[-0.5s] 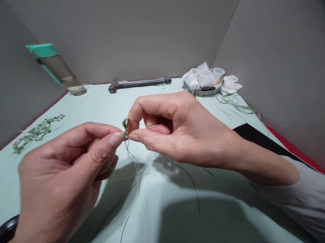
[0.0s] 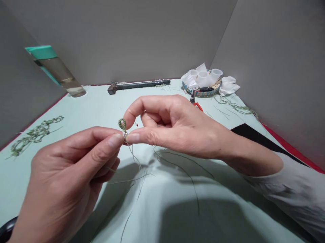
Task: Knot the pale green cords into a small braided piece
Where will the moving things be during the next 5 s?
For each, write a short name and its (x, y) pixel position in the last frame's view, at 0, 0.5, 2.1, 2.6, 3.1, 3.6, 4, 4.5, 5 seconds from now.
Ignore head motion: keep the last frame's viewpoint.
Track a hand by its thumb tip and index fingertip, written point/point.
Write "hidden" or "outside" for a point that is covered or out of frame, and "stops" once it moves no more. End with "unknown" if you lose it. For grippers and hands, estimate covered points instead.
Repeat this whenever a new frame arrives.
small knotted green cord piece: (124, 130) (128, 127) (134, 128) (138, 130) (141, 129) (137, 132) (138, 135) (133, 138) (122, 137)
right hand: (115, 141)/(134, 137) (103, 142)/(130, 136) (126, 135)/(136, 141) (130, 145)/(137, 146) (129, 138)/(138, 145) (135, 134)/(139, 143) (132, 138)/(129, 137) (133, 140)/(124, 133) (133, 141)/(126, 133)

